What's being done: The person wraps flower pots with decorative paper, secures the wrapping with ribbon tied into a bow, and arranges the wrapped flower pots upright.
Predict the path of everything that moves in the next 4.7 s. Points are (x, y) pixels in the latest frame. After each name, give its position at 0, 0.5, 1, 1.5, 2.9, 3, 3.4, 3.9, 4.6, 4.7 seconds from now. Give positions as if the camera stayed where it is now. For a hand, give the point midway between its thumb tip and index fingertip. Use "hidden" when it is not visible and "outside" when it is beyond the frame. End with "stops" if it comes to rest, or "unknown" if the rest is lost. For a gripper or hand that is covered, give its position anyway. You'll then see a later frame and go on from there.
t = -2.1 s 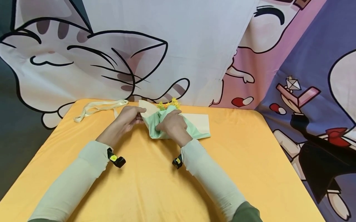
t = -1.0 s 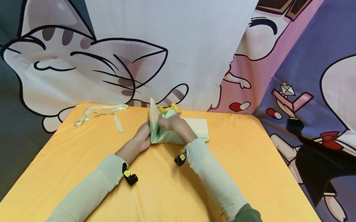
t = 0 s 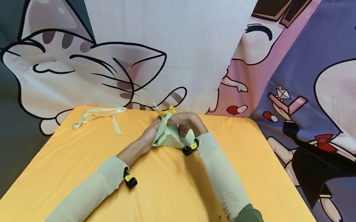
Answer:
left hand: (159, 120) (161, 117) (166, 111) (169, 112) (165, 125) (164, 125) (163, 123) (160, 121) (161, 122) (163, 123)
right hand: (169, 124) (170, 126) (171, 127) (172, 124) (182, 121) (190, 124) (197, 134) (191, 125) (177, 119) (175, 118)

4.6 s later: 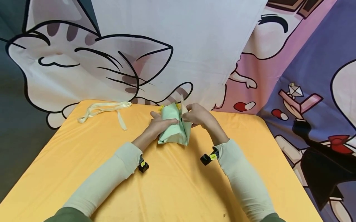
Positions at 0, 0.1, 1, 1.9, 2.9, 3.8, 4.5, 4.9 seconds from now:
left hand: (166, 118) (168, 119) (175, 117) (167, 116) (166, 110) (164, 109) (164, 140) (160, 142)
right hand: (183, 116) (181, 115) (178, 113) (172, 116) (170, 118) (167, 121) stops

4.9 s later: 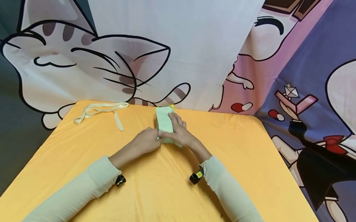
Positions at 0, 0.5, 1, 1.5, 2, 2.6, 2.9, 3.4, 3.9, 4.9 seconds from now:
yellow flower pot wrapped in green paper: (165, 125) (164, 126) (165, 126) (166, 126) (166, 126) (167, 134) (167, 140) (167, 145) stops
left hand: (157, 143) (160, 127) (163, 126) (163, 125) (163, 125) (164, 132) (164, 138) (162, 143) (135, 130) (121, 125)
right hand: (163, 122) (162, 122) (164, 124) (168, 121) (166, 128) (168, 135) (169, 141) (167, 147) stops

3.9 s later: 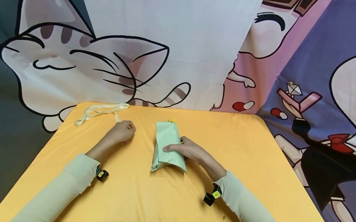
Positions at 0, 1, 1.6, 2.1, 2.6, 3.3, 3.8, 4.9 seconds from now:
cream ribbon: (103, 110) (105, 110) (108, 111) (125, 108) (125, 107) (125, 107) (125, 107) (141, 114)
left hand: (135, 131) (121, 126) (140, 118) (178, 109) (184, 109) (164, 148) stops
right hand: (169, 147) (170, 148) (170, 148) (169, 148) (168, 149) (165, 149) (172, 143) (227, 135)

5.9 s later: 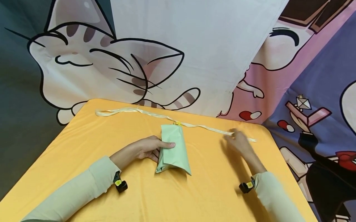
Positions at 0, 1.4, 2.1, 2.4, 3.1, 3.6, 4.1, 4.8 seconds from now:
yellow flower pot wrapped in green paper: (173, 148) (178, 122) (176, 128) (177, 134) (179, 142) (177, 137) stops
cream ribbon: (165, 117) (165, 117) (153, 118) (153, 122) (150, 127) (152, 127) (152, 127) (155, 129)
left hand: (172, 150) (177, 118) (175, 125) (175, 131) (177, 140) (171, 133) (140, 112) (102, 100)
right hand: (219, 137) (182, 126) (180, 134) (180, 140) (182, 149) (178, 143) stops

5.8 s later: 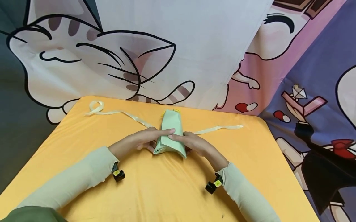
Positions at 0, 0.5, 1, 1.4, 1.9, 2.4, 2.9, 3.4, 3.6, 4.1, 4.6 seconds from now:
cream ribbon: (145, 124) (146, 125) (185, 136) (187, 137) (141, 125) (141, 125) (141, 125) (141, 125) (147, 128) (147, 128) (152, 129)
left hand: (169, 138) (169, 137) (167, 136) (170, 138) (168, 137) (165, 134) (164, 134) (113, 112) (97, 116) (114, 109) (144, 113)
right hand: (171, 140) (194, 135) (211, 137) (217, 136) (169, 139) (169, 136) (165, 140) stops

